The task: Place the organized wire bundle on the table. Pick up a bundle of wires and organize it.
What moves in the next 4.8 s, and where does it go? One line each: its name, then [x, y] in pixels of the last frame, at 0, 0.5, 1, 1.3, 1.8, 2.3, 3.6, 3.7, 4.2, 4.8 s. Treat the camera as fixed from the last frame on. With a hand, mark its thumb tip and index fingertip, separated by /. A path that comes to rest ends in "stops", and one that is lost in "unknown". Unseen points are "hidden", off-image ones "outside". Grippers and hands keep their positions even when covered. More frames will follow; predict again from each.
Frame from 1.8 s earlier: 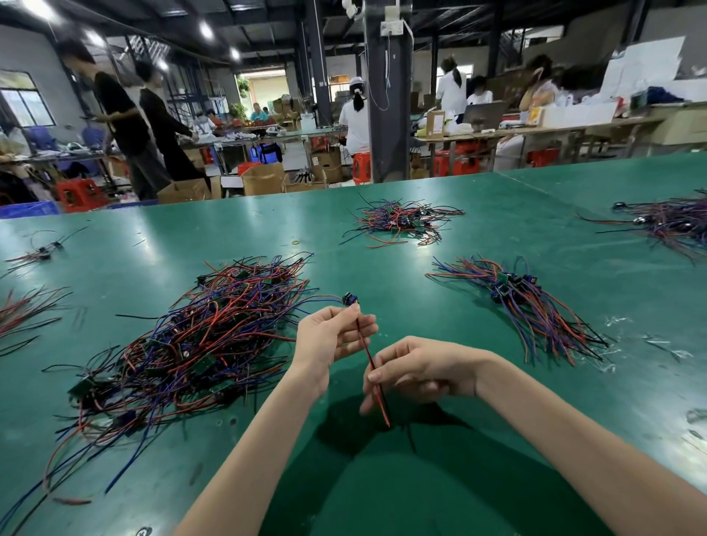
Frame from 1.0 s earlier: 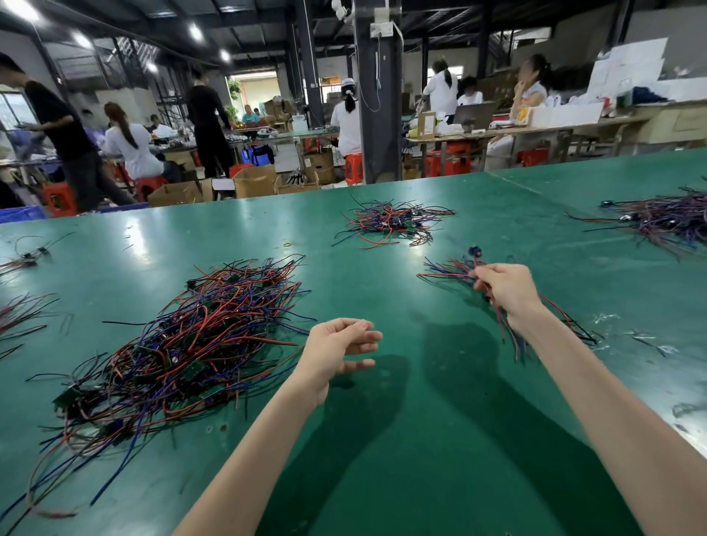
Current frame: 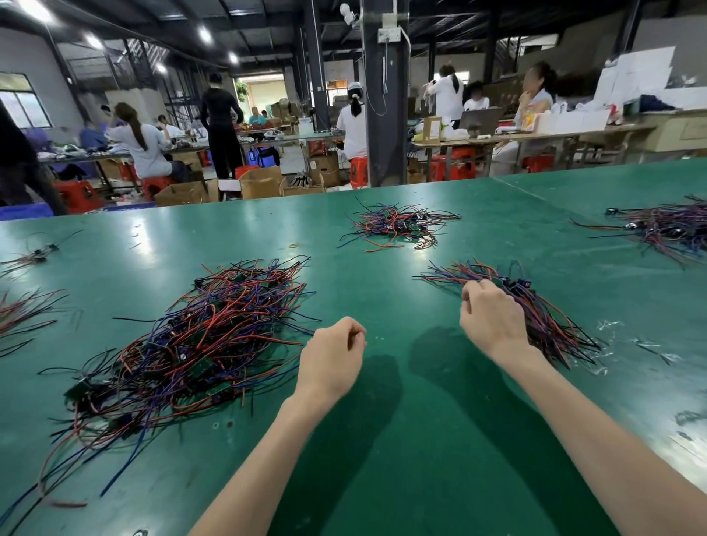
small circuit module with red, black and blue wires: hidden hidden hidden hidden hidden [214, 268] [362, 309] [365, 316] [407, 337] [396, 319]
left hand: [358, 333]/[362, 337] [271, 291]/[275, 281] [198, 307]/[208, 307] [206, 299]/[207, 307] [209, 306]/[210, 305] [208, 280]/[212, 261] [327, 297]/[346, 290] [337, 305]/[355, 297] [397, 363]/[413, 361] [377, 338]/[376, 321]
right hand: [468, 298]/[469, 297] [465, 310]/[475, 307] [471, 313]/[475, 308] [472, 313]/[473, 307] [471, 316]/[473, 303] [467, 313]/[470, 301] [466, 311]/[467, 299] [464, 312]/[464, 300] [399, 313]/[409, 329] [392, 325]/[400, 321]

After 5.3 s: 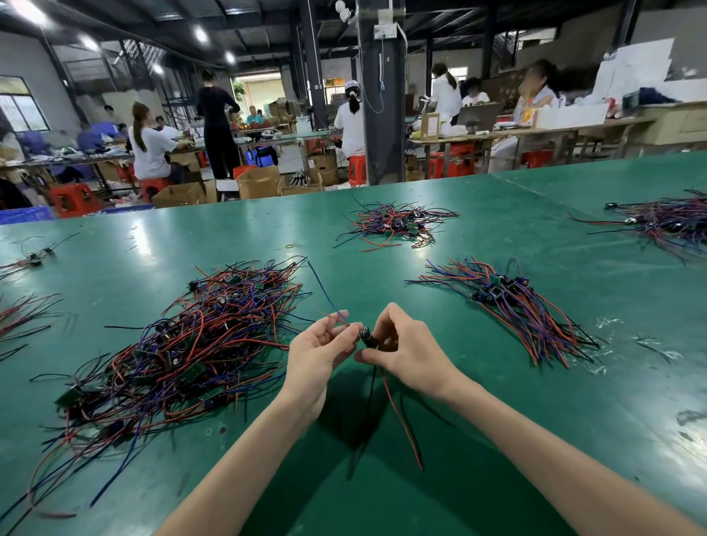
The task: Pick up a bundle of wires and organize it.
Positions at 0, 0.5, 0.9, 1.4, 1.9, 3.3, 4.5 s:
small circuit module with red, black and blue wires: [368, 337] [363, 332] [366, 342] [376, 352] [376, 354] [376, 362] [378, 371]
left hand: [355, 330]/[351, 317] [353, 330]/[355, 318] [359, 333]/[368, 320] [368, 343]/[378, 331] [368, 341]/[363, 338] [338, 319]/[335, 333] [302, 309]/[298, 315]
right hand: [354, 355]/[378, 336] [363, 343]/[365, 337] [369, 345]/[362, 344] [375, 349]/[369, 352] [372, 349]/[380, 352] [360, 354]/[362, 364] [360, 371]/[354, 385]

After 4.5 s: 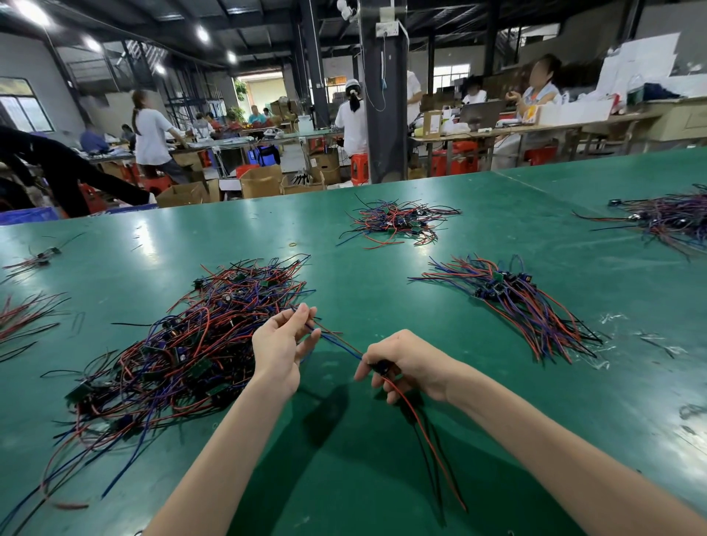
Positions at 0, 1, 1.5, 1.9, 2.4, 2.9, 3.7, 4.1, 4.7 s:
small circuit module with red, black and blue wires: [382, 367] [385, 369] [388, 369] [384, 368] [380, 373] [370, 385] [389, 363] [387, 358] [367, 383]
left hand: [306, 306]/[303, 312] [310, 310]/[313, 305] [305, 307]/[308, 307] [300, 301]/[302, 301] [297, 298]/[294, 305] [300, 297]/[300, 306] [327, 303]/[331, 311] [335, 308]/[338, 317] [303, 302]/[298, 317]
right hand: [364, 367]/[358, 381] [368, 369]/[366, 381] [374, 367]/[372, 379] [364, 362]/[364, 375] [368, 365]/[363, 380] [356, 369]/[361, 388] [381, 354]/[378, 372] [382, 352]/[375, 366] [350, 365]/[347, 384]

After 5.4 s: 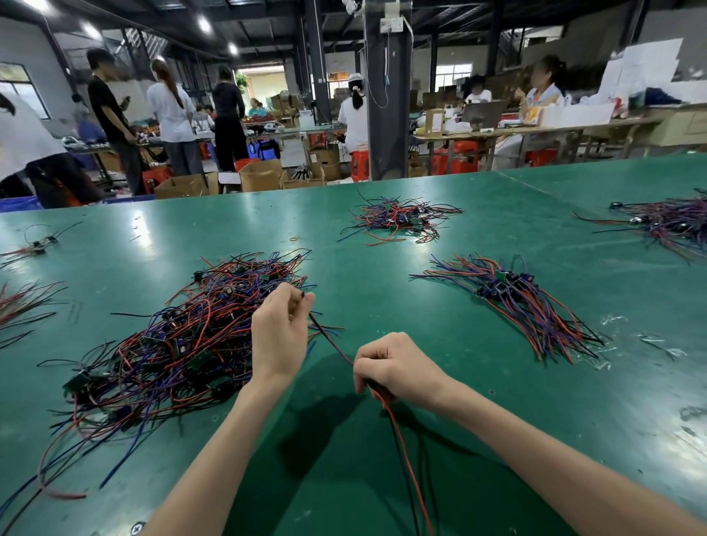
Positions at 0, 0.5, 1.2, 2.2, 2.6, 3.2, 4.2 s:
small circuit module with red, black and blue wires: [372, 382] [376, 377] [385, 370] [378, 370] [379, 369] [376, 338] [384, 325]
left hand: [307, 293]/[303, 309] [306, 296]/[303, 306] [306, 296]/[314, 303] [296, 296]/[308, 303] [295, 292]/[306, 300] [366, 327]/[371, 328] [381, 346]/[386, 352]
right hand: [359, 369]/[360, 389] [367, 366]/[369, 385] [376, 359]/[376, 378] [371, 361]/[372, 380] [370, 362]/[372, 381] [365, 324]/[364, 337] [376, 333]/[373, 325]

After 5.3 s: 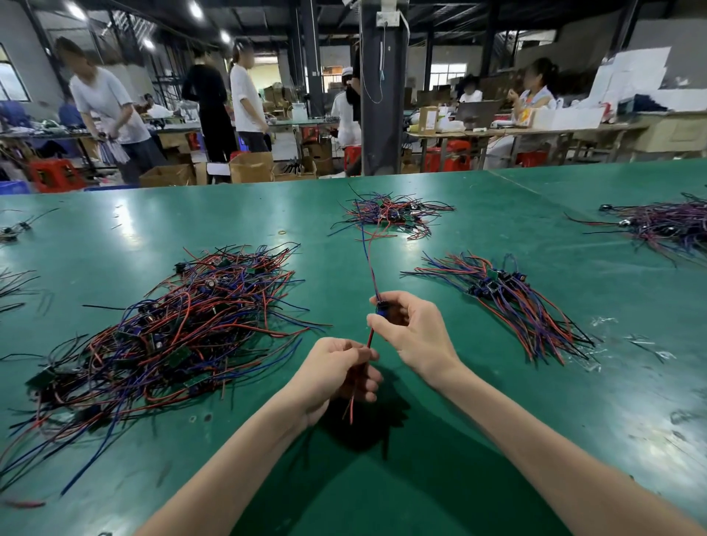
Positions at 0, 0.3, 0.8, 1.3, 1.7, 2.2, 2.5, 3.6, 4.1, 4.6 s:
small circuit module with red, black and blue wires: [382, 308] [399, 298] [410, 293] [419, 291] [423, 290] [429, 288] [433, 287] [433, 281] [470, 252] [507, 267]
left hand: [371, 351]/[378, 360] [380, 349]/[388, 359] [382, 359]/[391, 365] [383, 360]/[391, 369] [386, 369]/[392, 372] [388, 372]/[399, 385] [394, 366]/[392, 393] [400, 376]/[416, 395] [390, 362]/[403, 350] [380, 354]/[387, 335]
right hand: [367, 315]/[369, 300] [383, 306]/[387, 292] [395, 298]/[399, 283] [405, 295]/[409, 282] [410, 293]/[413, 281] [416, 291]/[420, 277] [420, 289]/[425, 275] [420, 287]/[430, 274] [456, 257]/[470, 248] [500, 270]/[515, 252]

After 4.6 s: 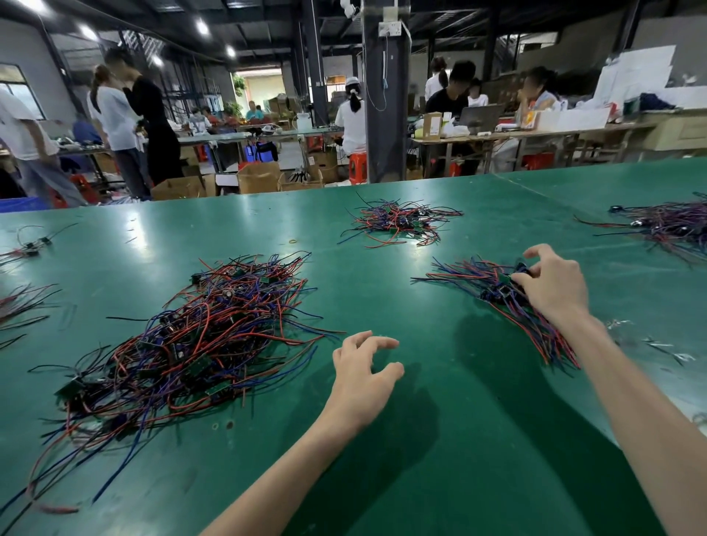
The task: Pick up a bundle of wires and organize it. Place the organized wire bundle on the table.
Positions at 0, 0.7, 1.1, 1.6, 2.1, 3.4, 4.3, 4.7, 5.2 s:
small green circuit board with wires: hidden hidden hidden [233, 270] [346, 271] [381, 318] [369, 243] stops
small circuit module with red, black and blue wires: hidden hidden hidden hidden hidden hidden hidden [236, 316] [283, 246]
left hand: [396, 361]/[402, 341] [327, 322]/[342, 300] [232, 283]/[233, 281] [226, 277]/[233, 274] [349, 269]/[347, 260] [354, 338]/[364, 321] [339, 345]/[352, 332] unknown
right hand: [512, 274]/[526, 257] [454, 314]/[441, 291] [447, 319]/[426, 304] [442, 315]/[425, 307] [418, 312]/[402, 310] [391, 317]/[390, 316] [300, 288]/[270, 282] [228, 312]/[233, 308] [276, 225]/[280, 225]

